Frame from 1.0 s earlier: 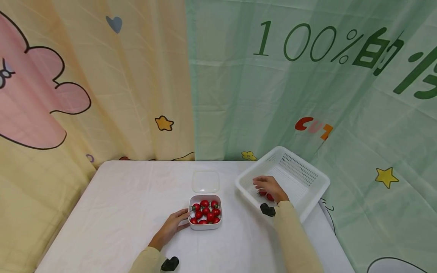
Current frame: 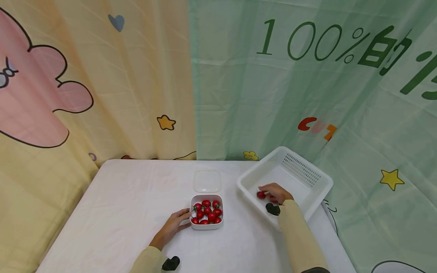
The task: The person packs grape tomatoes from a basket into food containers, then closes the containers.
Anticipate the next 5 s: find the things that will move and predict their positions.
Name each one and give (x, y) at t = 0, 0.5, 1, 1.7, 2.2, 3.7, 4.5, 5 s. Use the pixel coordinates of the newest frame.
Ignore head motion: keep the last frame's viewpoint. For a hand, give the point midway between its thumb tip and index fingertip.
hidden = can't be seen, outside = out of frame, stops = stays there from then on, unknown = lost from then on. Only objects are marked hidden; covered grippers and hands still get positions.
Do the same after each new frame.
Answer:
red grape tomato: (261, 195) (260, 200) (262, 201) (260, 200) (258, 196) (242, 191) (218, 202) (207, 209)
right hand: (260, 190) (255, 198) (254, 200) (255, 199) (253, 197) (239, 190) (215, 201) (206, 206)

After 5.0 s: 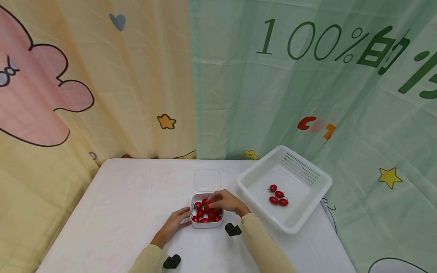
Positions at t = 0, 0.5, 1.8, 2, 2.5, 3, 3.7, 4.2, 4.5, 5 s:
red grape tomato: (274, 200) (274, 200) (274, 200) (274, 200) (274, 200) (274, 200) (276, 214) (273, 211) (271, 209) (268, 205)
right hand: (206, 205) (210, 203) (249, 184) (254, 184) (262, 187) (267, 190) (267, 200) (265, 208) (263, 209) (260, 205)

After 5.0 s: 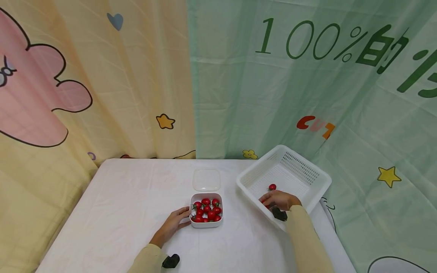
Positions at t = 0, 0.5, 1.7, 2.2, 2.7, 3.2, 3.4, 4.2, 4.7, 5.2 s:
red grape tomato: (267, 205) (259, 195) (236, 191) (219, 197) (212, 204) stops
right hand: (260, 205) (255, 197) (233, 191) (217, 197) (212, 200) (226, 191) (233, 187) (259, 182) (272, 187) (280, 192)

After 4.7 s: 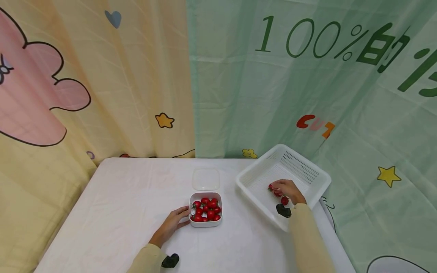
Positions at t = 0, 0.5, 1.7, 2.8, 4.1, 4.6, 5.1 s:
red grape tomato: (285, 200) (286, 200) (273, 211) (267, 206) (252, 188) (237, 191) (220, 197)
right hand: (272, 187) (280, 191) (271, 206) (261, 205) (248, 191) (233, 192) (215, 200)

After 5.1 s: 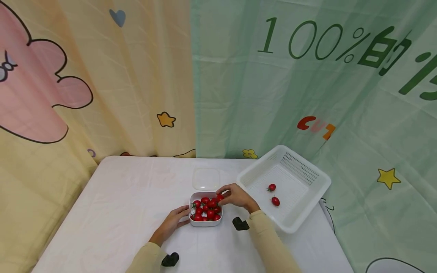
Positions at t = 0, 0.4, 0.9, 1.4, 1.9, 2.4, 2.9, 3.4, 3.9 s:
red grape tomato: (220, 197) (208, 202) (203, 211) stops
right hand: (216, 200) (204, 205) (203, 206) (218, 195) (238, 186) (254, 184) (268, 186) (273, 192) (266, 198)

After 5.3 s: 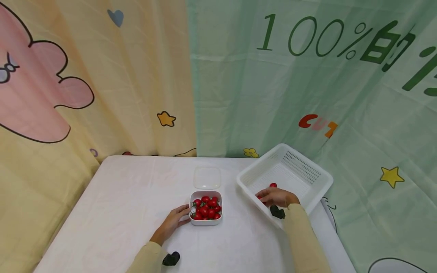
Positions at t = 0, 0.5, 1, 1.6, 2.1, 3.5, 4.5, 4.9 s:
red grape tomato: (263, 200) (260, 196) (256, 190) (241, 188) (220, 192) (201, 201) stops
right hand: (256, 201) (256, 198) (253, 191) (238, 190) (217, 193) (223, 185) (258, 177) (266, 180)

